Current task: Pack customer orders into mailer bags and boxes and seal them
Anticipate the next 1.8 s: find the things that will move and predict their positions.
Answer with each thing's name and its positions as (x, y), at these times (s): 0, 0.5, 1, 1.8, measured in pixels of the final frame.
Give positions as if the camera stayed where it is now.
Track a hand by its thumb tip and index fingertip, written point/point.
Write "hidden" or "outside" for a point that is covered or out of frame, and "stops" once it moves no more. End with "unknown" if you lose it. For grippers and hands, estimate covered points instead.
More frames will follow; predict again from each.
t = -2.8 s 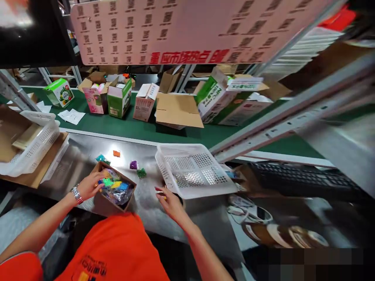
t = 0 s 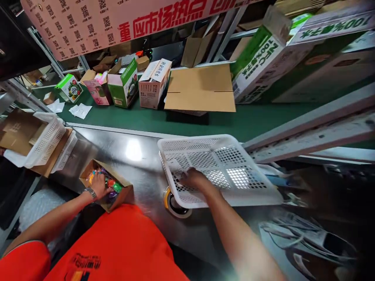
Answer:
left hand: (110, 187)/(105, 180) (114, 191)/(117, 181) (105, 175)/(112, 169) (103, 189)/(103, 174)

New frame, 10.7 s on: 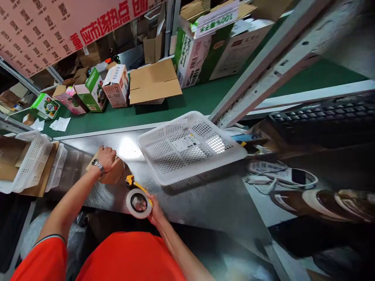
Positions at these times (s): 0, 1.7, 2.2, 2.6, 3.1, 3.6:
small brown cardboard box: (110, 168) (110, 176) (110, 176) (110, 176) (106, 174) (106, 174)
yellow tape dispenser with tape roll: (138, 200) (186, 204) stops
white shipping label: (184, 143) (179, 148) (175, 156) (166, 166) (122, 181) (109, 197)
left hand: (119, 159)/(115, 157) (115, 185)/(113, 177) (114, 185)/(113, 176) (113, 187)/(113, 177) (131, 188)/(130, 184) (124, 211)/(125, 212)
right hand: (144, 195)/(138, 193) (175, 152)/(178, 149) (175, 156)/(179, 156) (167, 159)/(169, 162) (126, 184)/(144, 159) (120, 193)/(135, 185)

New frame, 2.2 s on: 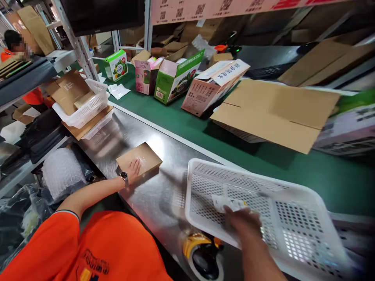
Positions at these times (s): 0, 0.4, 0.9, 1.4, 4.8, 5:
white shipping label: (229, 205) (210, 205) (161, 184) (142, 187) (131, 169) (133, 162)
left hand: (138, 173)/(142, 165) (137, 174)/(141, 166) (160, 193)/(159, 188) (141, 204)/(139, 203) (130, 181)/(131, 184) (133, 177)/(137, 175)
right hand: (227, 203)/(231, 206) (214, 199)/(214, 202) (161, 188)/(197, 182) (152, 191)/(166, 195) (142, 167)/(146, 172) (145, 158)/(148, 162)

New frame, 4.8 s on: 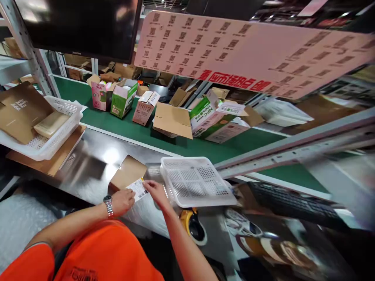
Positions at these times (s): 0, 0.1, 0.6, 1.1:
white shipping label: (138, 190) (133, 181) (131, 174) (128, 173)
left hand: (134, 203)/(135, 204) (132, 196)/(132, 192) (133, 194)/(132, 184) (125, 190)/(129, 184)
right hand: (142, 182)/(143, 186) (138, 173)/(139, 175) (144, 163)/(146, 160) (133, 187)/(136, 180)

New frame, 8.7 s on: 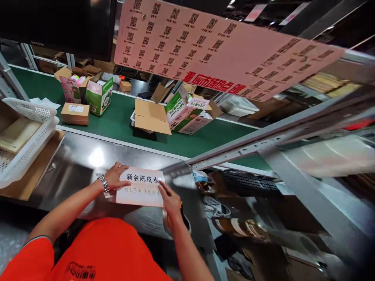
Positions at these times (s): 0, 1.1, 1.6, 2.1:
pink and white printed carton: (141, 187) (147, 185) (148, 183) (140, 180)
printed paper shipping slip: hidden (130, 213) (152, 223) (270, 183)
left hand: (129, 184)/(128, 167) (136, 190)/(139, 181) (136, 188)/(139, 181) (145, 203)/(143, 183)

